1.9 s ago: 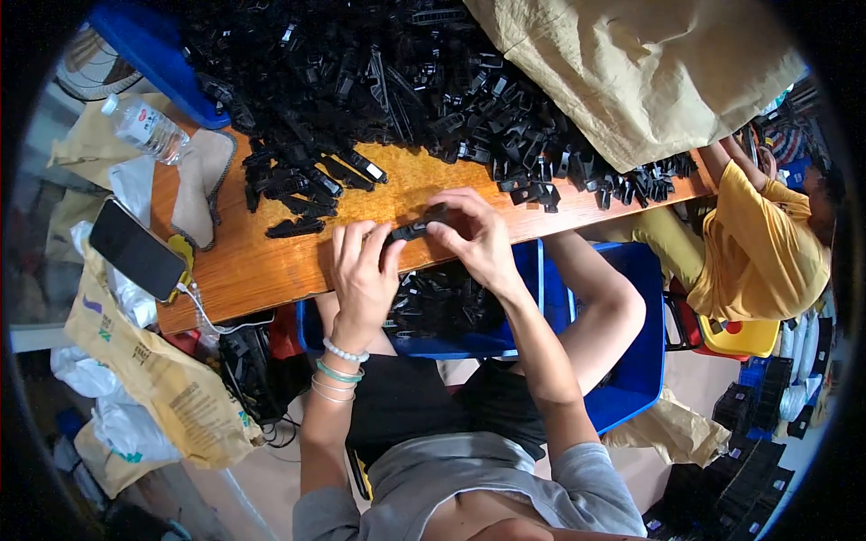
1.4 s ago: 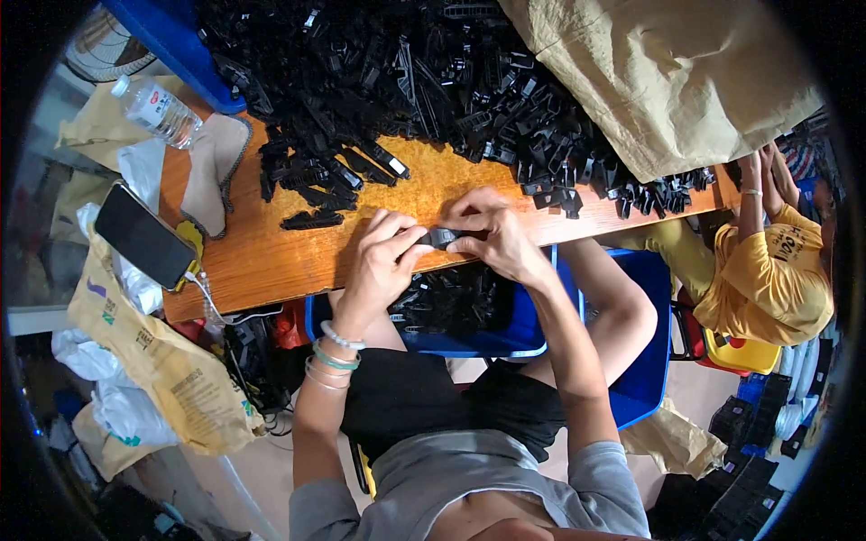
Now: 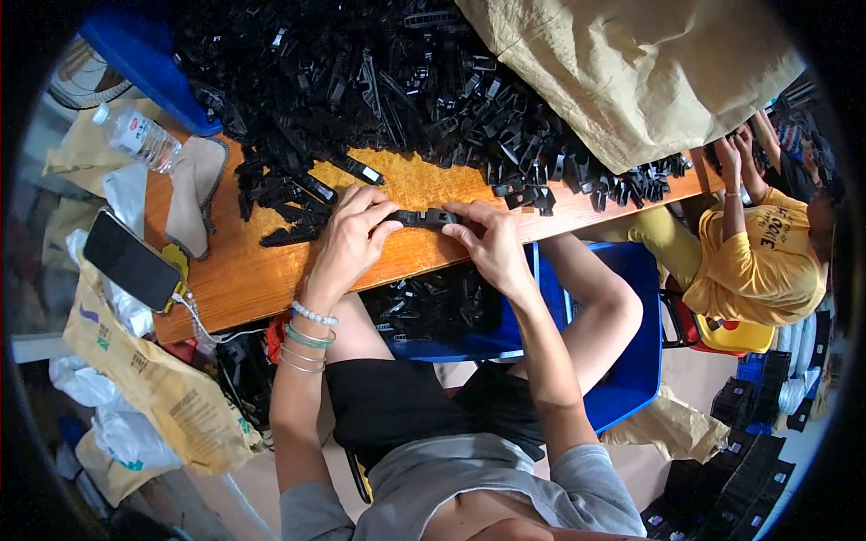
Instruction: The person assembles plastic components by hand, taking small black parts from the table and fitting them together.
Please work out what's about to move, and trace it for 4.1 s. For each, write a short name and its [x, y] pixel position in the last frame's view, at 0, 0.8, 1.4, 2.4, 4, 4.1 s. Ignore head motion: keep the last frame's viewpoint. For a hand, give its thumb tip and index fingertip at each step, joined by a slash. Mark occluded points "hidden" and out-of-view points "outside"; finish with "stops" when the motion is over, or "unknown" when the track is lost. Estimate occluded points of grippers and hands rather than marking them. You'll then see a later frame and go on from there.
long black plastic base: [359, 168] [359, 168] [359, 168] [410, 233] hidden hidden
left hand: [395, 224]/[392, 206] [402, 228]/[399, 212] [409, 225]/[404, 206] [394, 244]/[396, 226] [438, 164]/[432, 149] [431, 184]/[428, 169]
right hand: [447, 225]/[448, 204] [451, 230]/[448, 208] [442, 224]/[437, 205] [453, 210]/[442, 198] [459, 184]/[466, 175] [468, 192]/[475, 182]

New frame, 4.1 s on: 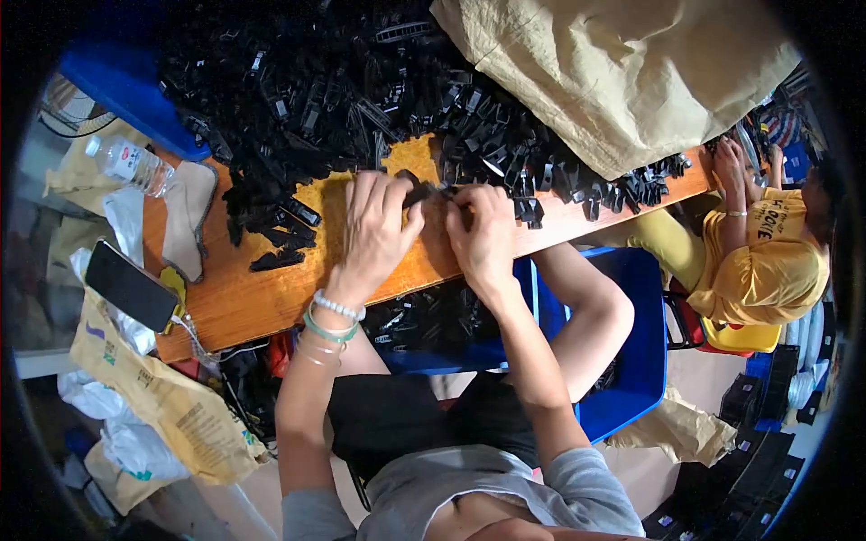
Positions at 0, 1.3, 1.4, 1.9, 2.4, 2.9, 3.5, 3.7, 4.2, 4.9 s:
long black plastic base: hidden [385, 241] [385, 241] [385, 241] [384, 256] [389, 257] [394, 255] [388, 255] [396, 269] hidden
small black plastic clip: hidden hidden hidden hidden [421, 214] [421, 246] [433, 239] [421, 252] [416, 268] hidden
long black plastic base: hidden [391, 187] [391, 187] [391, 187] [391, 187] [391, 187] [391, 187] [391, 187] [391, 187] [406, 217]
left hand: [413, 203]/[408, 188] [374, 274]/[378, 261] [377, 274]/[381, 260] [381, 260]/[378, 238] [373, 256]/[367, 238] [379, 258]/[372, 244] [379, 257]/[372, 243] [379, 258]/[373, 242] [398, 271]/[387, 249] [400, 224]/[400, 216]
right hand: [452, 208]/[459, 197] [441, 272]/[440, 248] [434, 279]/[430, 254] [428, 260]/[428, 230] [425, 228]/[424, 204] [424, 255]/[416, 224] [442, 234]/[431, 222] [425, 265]/[423, 240] [424, 283]/[421, 257] [482, 230]/[491, 210]

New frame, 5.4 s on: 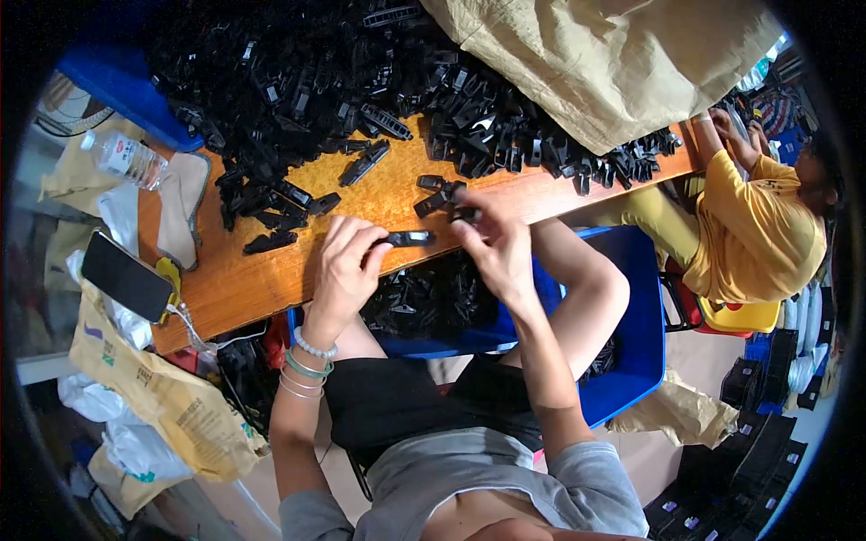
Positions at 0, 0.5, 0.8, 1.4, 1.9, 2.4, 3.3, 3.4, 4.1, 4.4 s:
small black plastic clip: [464, 214] [436, 240] [425, 245] hidden hidden hidden hidden hidden hidden hidden
long black plastic base: [364, 162] [364, 162] [364, 162] [394, 226] [387, 237] [380, 239] hidden hidden hidden hidden
small black plastic clip: [430, 204] [430, 204] [430, 204] [439, 215] [412, 229] [397, 236] hidden hidden hidden hidden
small black plastic clip: hidden [457, 186] [457, 186] [457, 186] [457, 186] [457, 186] [464, 190] [465, 192] [448, 208] [430, 215]
left hand: [382, 243]/[378, 231] [387, 250]/[385, 234] [398, 252]/[394, 238] [377, 238]/[372, 225] [380, 245]/[377, 232] [383, 246]/[380, 231] [403, 205]/[407, 199] [400, 192]/[410, 182] [393, 237]/[388, 227] [386, 233]/[385, 222]
right hand: [453, 230]/[456, 195] [441, 252]/[437, 226] [428, 260]/[424, 234] [449, 223]/[454, 212] [429, 236]/[421, 214] [419, 248]/[412, 227] [470, 202]/[474, 180] [468, 204]/[474, 184] [452, 218]/[455, 198] [444, 224]/[438, 205]

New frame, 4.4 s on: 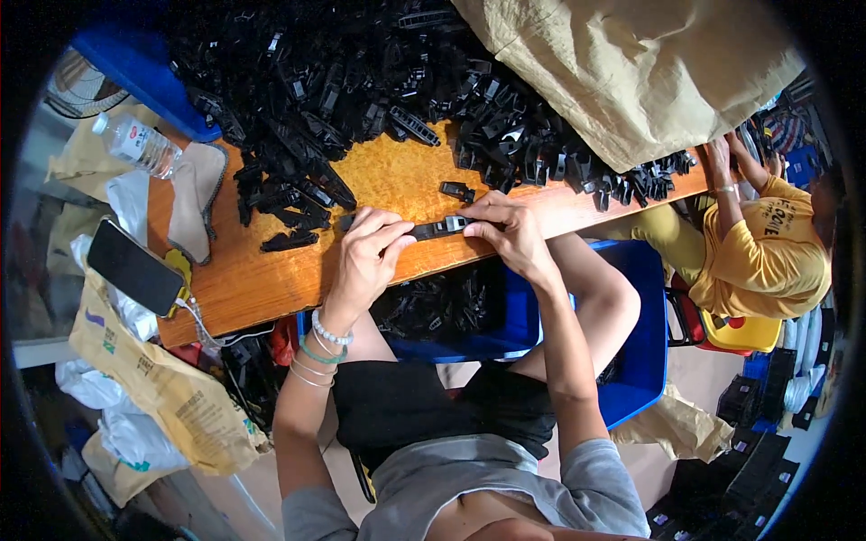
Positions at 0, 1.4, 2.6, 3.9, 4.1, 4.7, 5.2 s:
long black plastic base: [333, 185] [413, 255] [408, 277] hidden hidden hidden hidden
small black plastic clip: [457, 191] [480, 223] [438, 272] hidden hidden hidden hidden
long black plastic base: hidden [298, 246] [298, 246] [298, 246] [332, 250] [333, 268] [355, 298]
small black plastic clip: [348, 220] [348, 220] [348, 220] [348, 220] [395, 225] [362, 259] [390, 294]
left hand: [407, 237]/[406, 226] [394, 254]/[402, 241] [305, 248]/[299, 235] [426, 328]/[417, 293] [341, 251]/[331, 236] [335, 275]/[328, 255] [313, 242]/[283, 207]
right hand: [465, 231]/[459, 212] [481, 228]/[488, 206] [451, 283]/[444, 256] [448, 262]/[445, 247] [420, 226]/[413, 203] [387, 270]/[380, 247] [404, 306]/[401, 281]

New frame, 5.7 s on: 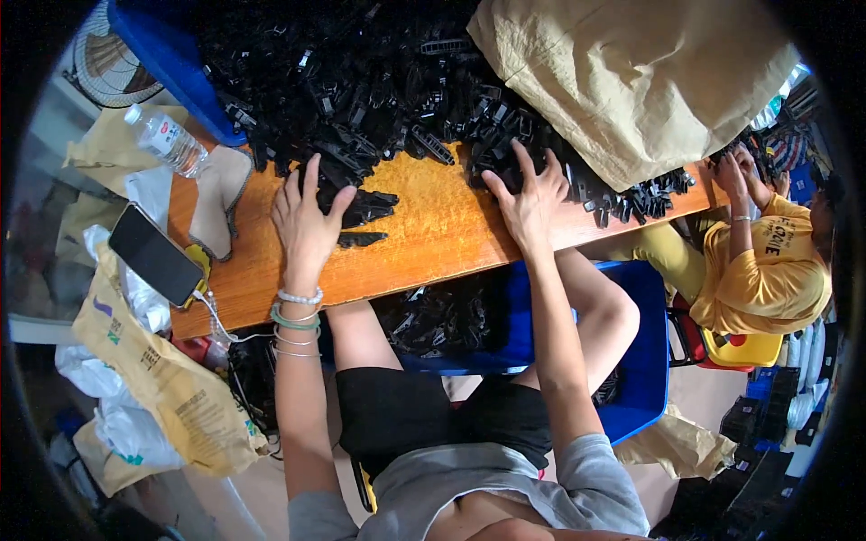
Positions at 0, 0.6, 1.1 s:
left hand: [349, 189]/[313, 154] [375, 253]/[369, 233] [392, 257]/[388, 235]
right hand: [485, 174]/[516, 139] [506, 205]/[510, 189] [479, 212]/[487, 205]

